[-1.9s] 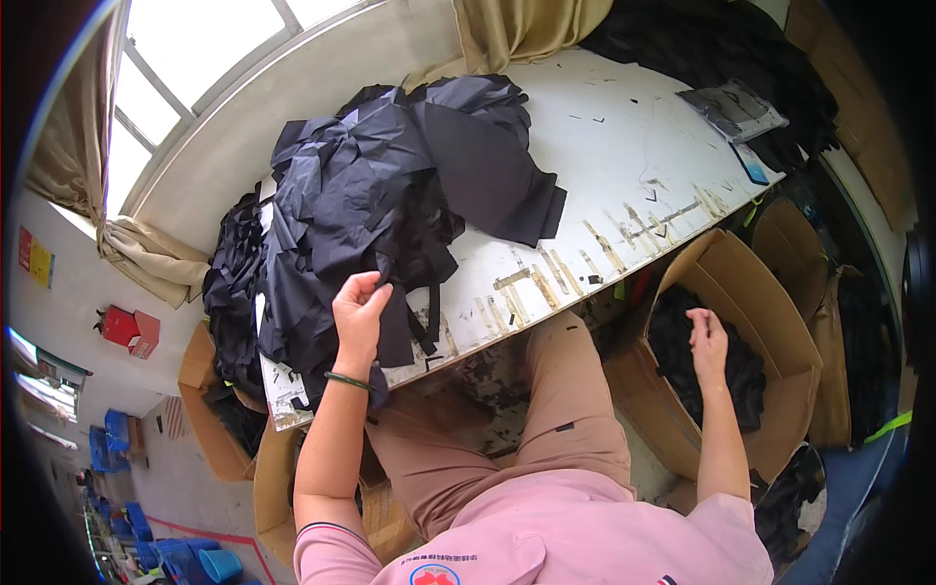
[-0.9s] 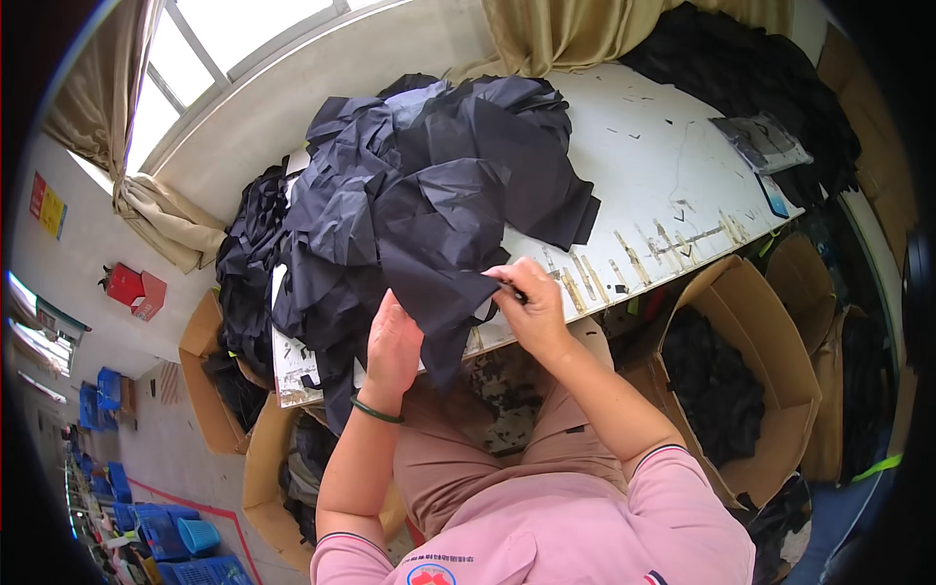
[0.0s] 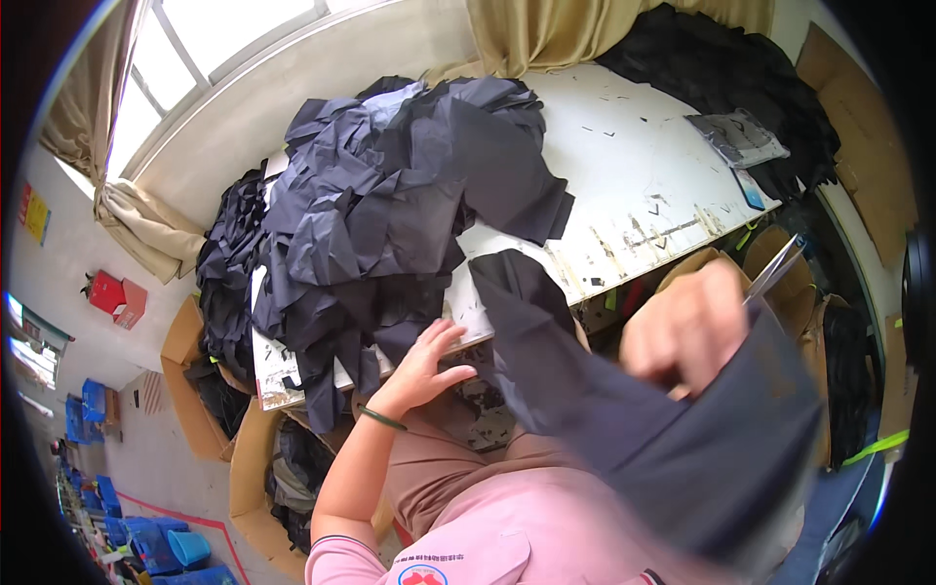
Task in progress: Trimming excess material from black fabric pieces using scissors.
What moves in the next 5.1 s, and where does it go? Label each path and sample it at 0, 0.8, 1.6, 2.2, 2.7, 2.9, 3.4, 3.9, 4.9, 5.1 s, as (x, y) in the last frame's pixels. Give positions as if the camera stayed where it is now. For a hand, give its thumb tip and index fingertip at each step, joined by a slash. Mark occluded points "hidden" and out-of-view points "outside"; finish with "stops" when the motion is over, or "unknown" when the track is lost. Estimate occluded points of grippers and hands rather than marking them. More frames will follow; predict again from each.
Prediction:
small metal thread snips: (772, 272) (410, 297) (420, 327) (479, 379) (500, 391) (480, 410) (483, 377) (486, 370) (471, 399) (456, 405)
black fabric piece with strap: (658, 424) (389, 399) (356, 379) (433, 438) (439, 437) (465, 454) (473, 429) (465, 425) (440, 405) (436, 396)
left hand: (458, 372)/(449, 334) (341, 416)/(337, 353) (276, 385)/(269, 371) (438, 421)/(427, 411) (428, 421)/(434, 414) (473, 423)/(484, 393) (462, 419)/(451, 404) (455, 413)/(446, 410) (425, 403)/(412, 405) (427, 405)/(413, 408)
right hand: (716, 353)/(680, 363) (378, 329)/(378, 333) (398, 364)/(409, 358) (450, 400)/(458, 381) (475, 426)/(472, 408) (458, 440)/(457, 426) (461, 396)/(468, 389) (463, 398)/(458, 394) (463, 414)/(473, 413) (455, 422)/(467, 433)

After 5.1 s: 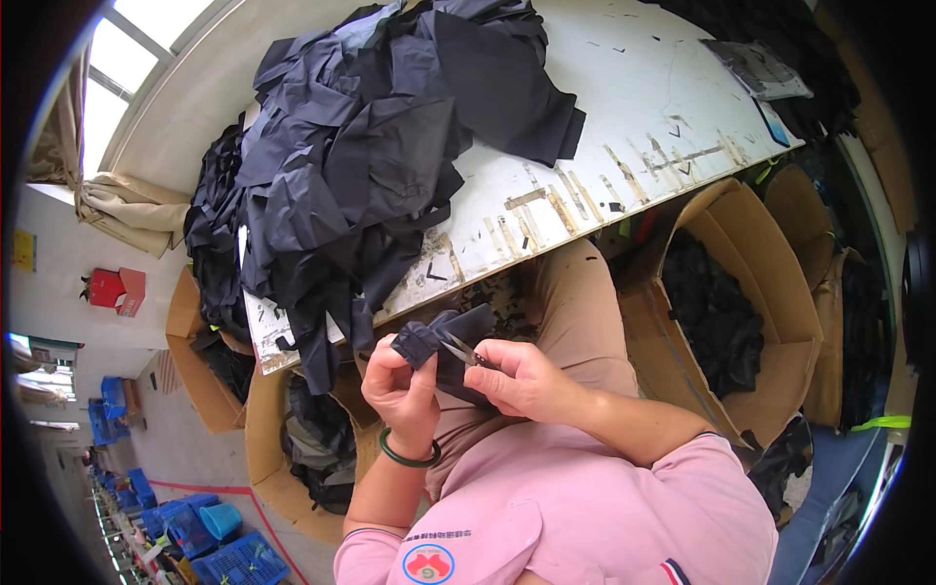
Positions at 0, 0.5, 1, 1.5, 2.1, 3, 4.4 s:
small metal thread snips: (469, 354) (467, 363) (470, 361) (480, 357) (494, 377) (507, 400) (511, 403)
black fabric piece with strap: (446, 344) (449, 337) (453, 339) (458, 359) (481, 407) (473, 433) (476, 434)
left hand: (435, 353)/(419, 359) (448, 365)/(432, 366) (456, 367)/(437, 369) (460, 375)/(446, 375) (462, 398)/(452, 389) (455, 424)/(466, 412) (463, 427)/(474, 417)
right hand: (468, 375)/(482, 386) (456, 388)/(480, 380) (462, 385)/(485, 378) (473, 383)/(495, 379) (493, 404)/(518, 380) (515, 425)/(535, 401) (521, 429)/(537, 402)

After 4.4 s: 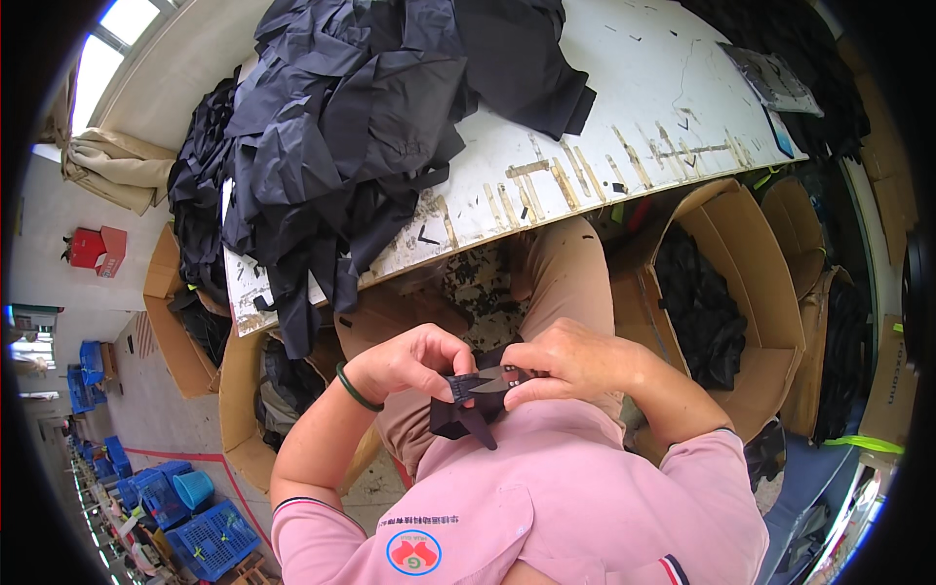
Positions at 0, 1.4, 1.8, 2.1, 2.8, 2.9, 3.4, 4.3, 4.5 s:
small metal thread snips: (502, 377) (492, 341) (493, 344) (496, 344) (776, 303) (790, 326) (625, 262) hidden hidden
black fabric piece with strap: (467, 408) (488, 375) (490, 380) (487, 377) (629, 296) (686, 278) (713, 313) hidden hidden
black fabric piece with strap: (398, 117) (398, 117) (398, 117) (398, 117) (398, 117) (398, 117) (357, 141) (532, 325) (538, 337)
left hand: (450, 400)/(462, 390) (470, 348)/(468, 336) (472, 352)/(472, 341) (474, 350)/(474, 339) (333, 173)/(306, 163) (323, 159)/(295, 152) (319, 210)/(324, 189) (525, 406)/(485, 294) (490, 346)/(485, 317)
right hand: (512, 405)/(529, 378) (496, 372)/(520, 345) (496, 373)/(516, 350) (500, 373)/(523, 348) (764, 298)/(763, 300) (783, 322)/(778, 323) (617, 260)/(598, 263) (498, 333)/(486, 315) (513, 347)/(501, 334)

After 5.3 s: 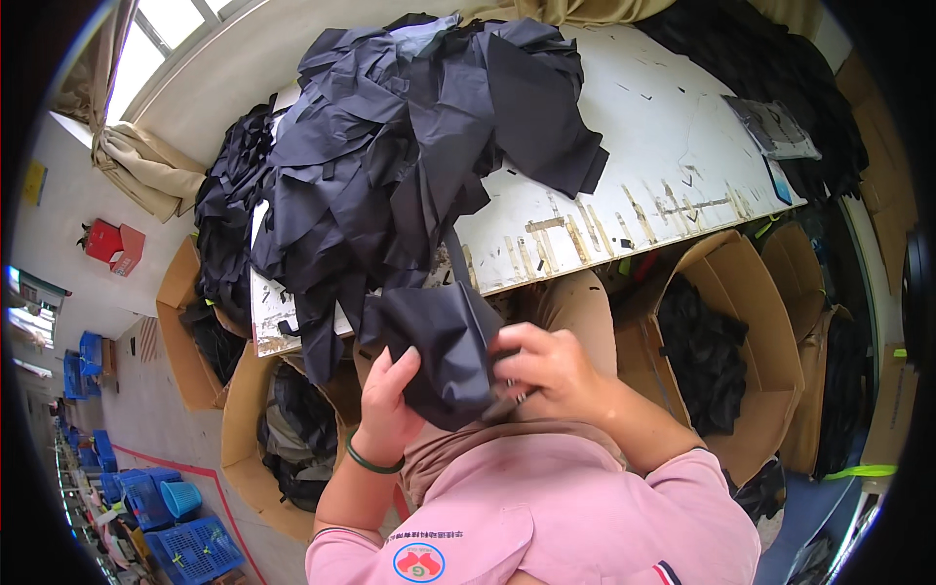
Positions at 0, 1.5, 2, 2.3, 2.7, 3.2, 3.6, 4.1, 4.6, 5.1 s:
small metal thread snips: (515, 389) (557, 361) (548, 369) (532, 367) (520, 329) (522, 322) (510, 330) (511, 364) (498, 371) (503, 373)
black fabric piece with strap: (436, 351) (491, 380) (471, 391) (499, 404) (498, 385) (494, 391) (501, 406) (483, 357) (491, 345) (493, 347)
left hand: (413, 360)/(431, 328) (489, 386)/(482, 366) (459, 380)/(461, 371) (506, 372)/(502, 345) (495, 383)/(490, 364) (484, 378)/(480, 372) (492, 395)/(488, 389) (468, 356)/(458, 359) (478, 368)/(468, 364) (482, 372)/(473, 369)
right hand: (505, 386)/(502, 369) (512, 374)/(530, 350) (515, 395)/(517, 380) (500, 390)/(508, 380) (501, 355)/(505, 349) (504, 356)/(500, 345) (502, 369)/(501, 359) (509, 387)/(514, 382) (483, 395)/(503, 387) (491, 392)/(508, 389)

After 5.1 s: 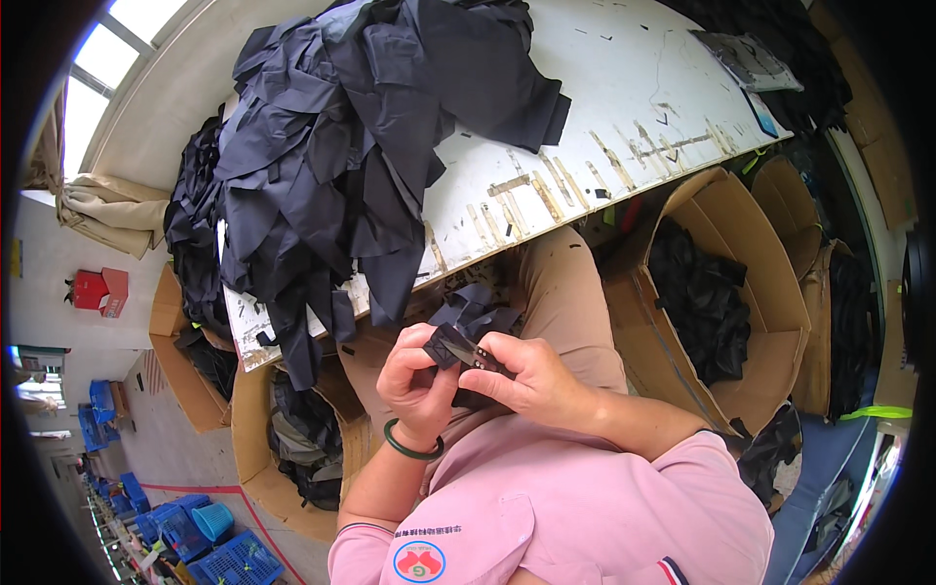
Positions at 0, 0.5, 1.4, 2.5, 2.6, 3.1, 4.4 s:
small metal thread snips: (477, 357) (483, 352) (494, 368) (502, 404) (500, 405) (500, 407) (494, 363)
black fabric piece with strap: (465, 329) (469, 354) (480, 392) (471, 434) (471, 436) (473, 442) (474, 379)
left hand: (456, 357)/(444, 357) (458, 367)/(445, 366) (468, 391)/(460, 384) (456, 426)/(467, 415) (456, 428)/(468, 419) (464, 435)/(475, 425) (468, 371)/(465, 365)
right hand: (464, 381)/(487, 373) (480, 380)/(495, 384) (495, 390)/(523, 373) (516, 428)/(530, 399) (513, 428)/(525, 399) (514, 431)/(525, 406) (497, 397)/(519, 373)

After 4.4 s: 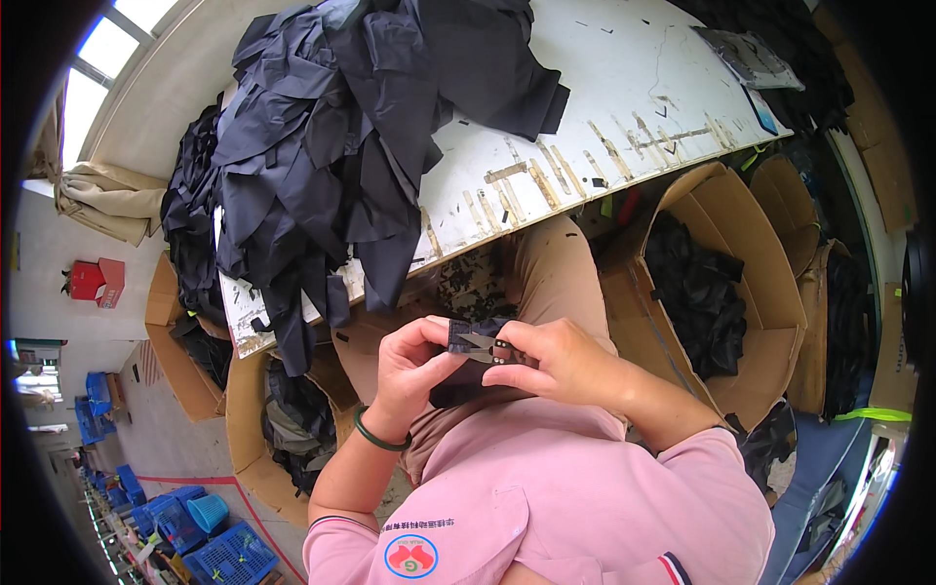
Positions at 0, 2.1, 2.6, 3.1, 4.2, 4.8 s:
small metal thread snips: (488, 348) (689, 217) (443, 209) (487, 308) (512, 282) (485, 274)
black fabric piece with strap: (468, 366) (723, 296) hidden hidden hidden hidden
black fabric piece with strap: (386, 227) (449, 269) (521, 317) (481, 353) (407, 330) (431, 303)
left hand: (462, 356)/(459, 349) (482, 324)/(487, 287) (523, 382)/(521, 378) (443, 356)/(442, 328) (382, 369)/(364, 348) (379, 296)/(416, 287)
right hand: (491, 382)/(513, 358) (676, 217)/(661, 220) (450, 231)/(454, 207) (466, 331)/(460, 322) (479, 287)/(475, 275) (476, 285)/(471, 306)

